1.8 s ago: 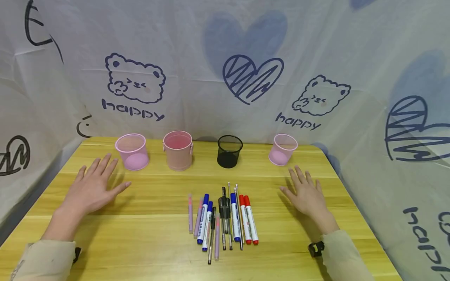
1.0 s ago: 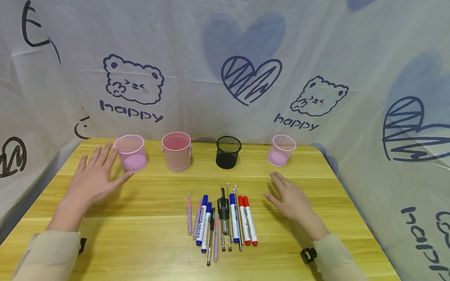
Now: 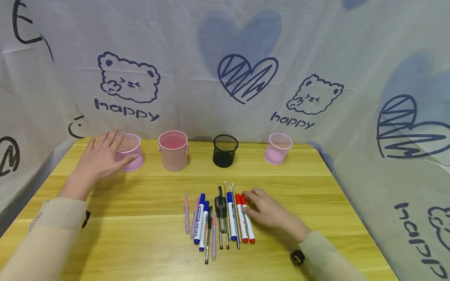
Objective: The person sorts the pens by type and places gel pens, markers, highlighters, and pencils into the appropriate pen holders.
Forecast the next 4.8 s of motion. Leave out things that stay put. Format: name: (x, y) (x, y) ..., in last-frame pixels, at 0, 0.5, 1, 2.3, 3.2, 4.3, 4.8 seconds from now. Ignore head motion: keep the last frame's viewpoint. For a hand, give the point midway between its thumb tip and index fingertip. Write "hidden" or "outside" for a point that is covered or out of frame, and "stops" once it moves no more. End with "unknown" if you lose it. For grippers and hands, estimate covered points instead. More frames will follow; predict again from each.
red-capped white marker: (248, 219) (249, 218) (249, 217) (249, 203) (227, 165) (171, 133) (153, 129)
right hand: (240, 197) (240, 195) (240, 195) (245, 182) (230, 149) (181, 124) (163, 122)

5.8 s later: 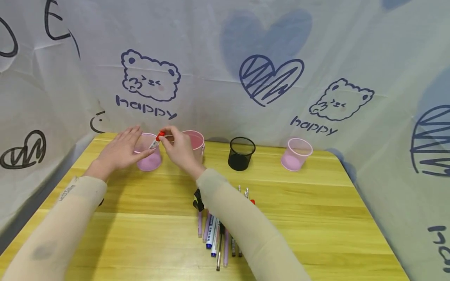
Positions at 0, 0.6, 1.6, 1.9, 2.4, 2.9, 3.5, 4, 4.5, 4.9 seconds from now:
red-capped white marker: (155, 143) (147, 151) stops
red-capped white marker: (253, 202) (253, 202) (253, 202) (253, 202) (253, 202) (253, 202) (253, 202) (258, 226) stops
right hand: (162, 135) (159, 143) (190, 137) (208, 140) (235, 157) (250, 173) (253, 194) (251, 202) stops

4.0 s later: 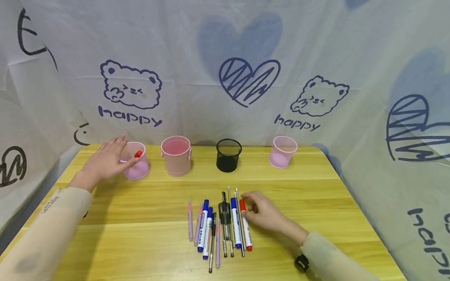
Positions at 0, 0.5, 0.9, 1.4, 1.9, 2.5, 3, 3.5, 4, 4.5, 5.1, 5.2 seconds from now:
red-capped white marker: (246, 225) (245, 224) (244, 224) (245, 221) (247, 214) (237, 200) (222, 183) (204, 168) (190, 147) (173, 136) (160, 132) (158, 132)
right hand: (239, 202) (238, 204) (238, 203) (241, 200) (244, 193) (242, 181) (233, 167) (220, 154) (206, 137) (190, 128) (173, 123) (171, 122)

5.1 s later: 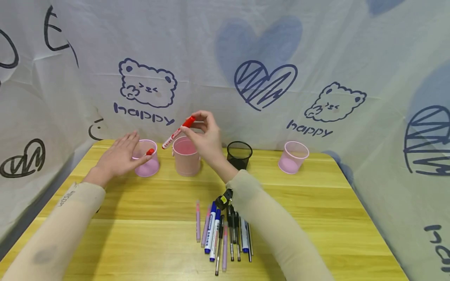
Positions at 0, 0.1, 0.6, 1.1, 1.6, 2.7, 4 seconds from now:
red-capped white marker: (178, 132) (176, 131) (167, 132) (161, 140) (152, 148) (149, 154) (149, 154)
right hand: (188, 123) (186, 122) (176, 123) (169, 130) (160, 140) (159, 144) (199, 148)

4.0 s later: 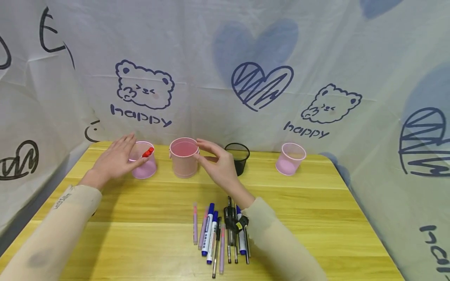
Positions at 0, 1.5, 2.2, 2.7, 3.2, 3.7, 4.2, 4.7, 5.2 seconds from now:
blue-capped white marker: (242, 238) (242, 238) (242, 238) (242, 229) (243, 226) (244, 222) (246, 214) (241, 199) (230, 185)
right hand: (196, 149) (233, 195) (233, 208) (232, 209) (236, 204) (238, 201) (240, 191) (242, 181) (239, 170)

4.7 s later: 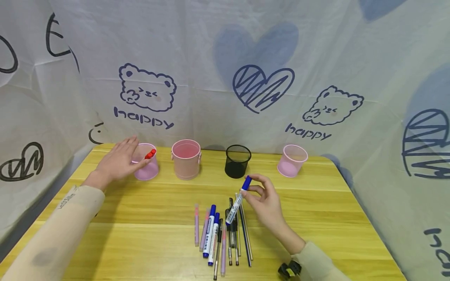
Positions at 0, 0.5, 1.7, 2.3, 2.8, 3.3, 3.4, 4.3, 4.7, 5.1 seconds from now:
blue-capped white marker: (238, 201) (231, 187) (203, 161) (188, 147) (181, 142) (172, 140) (171, 140) (159, 143) (152, 150) (149, 152)
right hand: (243, 183) (240, 172) (215, 150) (201, 139) (192, 135) (183, 132) (181, 132) (168, 137) (162, 142) (159, 146)

